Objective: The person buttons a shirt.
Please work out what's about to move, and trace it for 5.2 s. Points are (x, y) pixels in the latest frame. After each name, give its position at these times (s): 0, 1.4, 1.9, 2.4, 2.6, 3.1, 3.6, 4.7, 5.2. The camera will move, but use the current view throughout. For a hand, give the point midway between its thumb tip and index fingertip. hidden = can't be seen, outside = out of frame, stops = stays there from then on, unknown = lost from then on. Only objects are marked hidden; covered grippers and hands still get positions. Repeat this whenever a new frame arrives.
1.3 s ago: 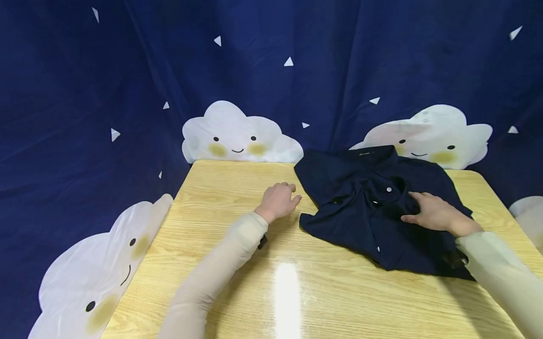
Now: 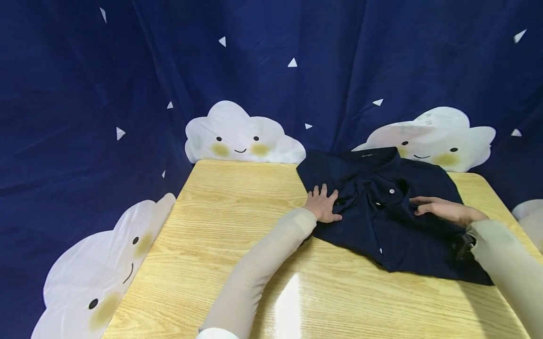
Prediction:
navy short-sleeved button-up shirt: (386, 211) (384, 213) (375, 214) (367, 213) (362, 214) (359, 213) (355, 213) (344, 213) (335, 210)
right hand: (413, 207) (409, 204) (404, 205) (396, 205) (391, 206) (388, 207) (381, 205) (370, 204) (361, 201)

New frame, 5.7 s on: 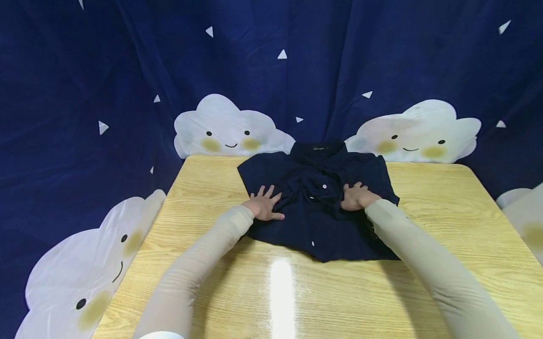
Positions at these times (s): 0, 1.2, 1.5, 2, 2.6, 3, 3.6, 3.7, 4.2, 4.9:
navy short-sleeved button-up shirt: (320, 202) (313, 202) (313, 202) (313, 205) (313, 208) (313, 210) (314, 214) (314, 214) (315, 221) (315, 224)
right hand: (345, 193) (339, 193) (342, 203) (341, 208) (340, 204) (340, 207) (341, 206) (342, 205) (343, 211) (344, 210)

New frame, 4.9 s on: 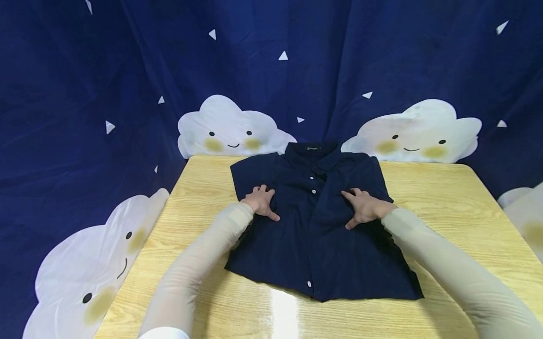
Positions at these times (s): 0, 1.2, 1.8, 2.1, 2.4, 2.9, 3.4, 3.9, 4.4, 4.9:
left hand: (279, 203) (283, 195) (276, 198) (275, 194) (281, 174) (290, 175) unknown
right hand: (344, 209) (348, 194) (350, 196) (350, 191) (347, 174) (335, 176) (337, 176) unknown

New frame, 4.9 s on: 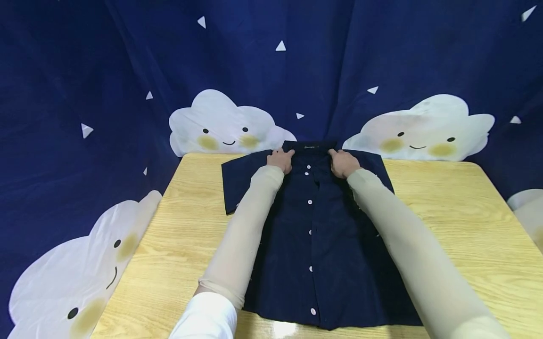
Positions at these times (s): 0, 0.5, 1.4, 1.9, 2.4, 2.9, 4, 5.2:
left hand: (294, 156) (287, 152) (294, 155) (296, 161) (297, 181) (293, 204) (283, 231) (274, 252)
right hand: (333, 156) (337, 151) (324, 158) (322, 169) (327, 181) (331, 195) (345, 214) (359, 263)

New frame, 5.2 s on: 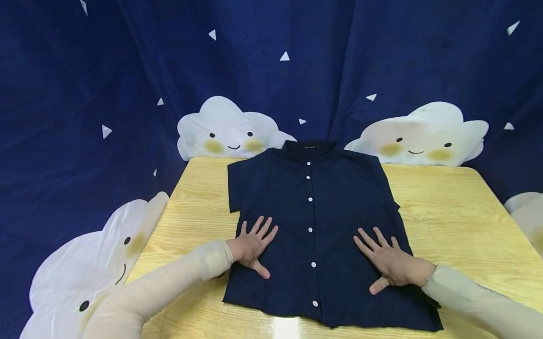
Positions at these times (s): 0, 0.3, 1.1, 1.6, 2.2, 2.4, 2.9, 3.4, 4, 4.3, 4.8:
left hand: (278, 251) (278, 251) (298, 198) (303, 178) (301, 166) (305, 164) (310, 167) stops
right hand: (361, 261) (362, 262) (346, 213) (331, 193) (317, 171) (317, 170) stops

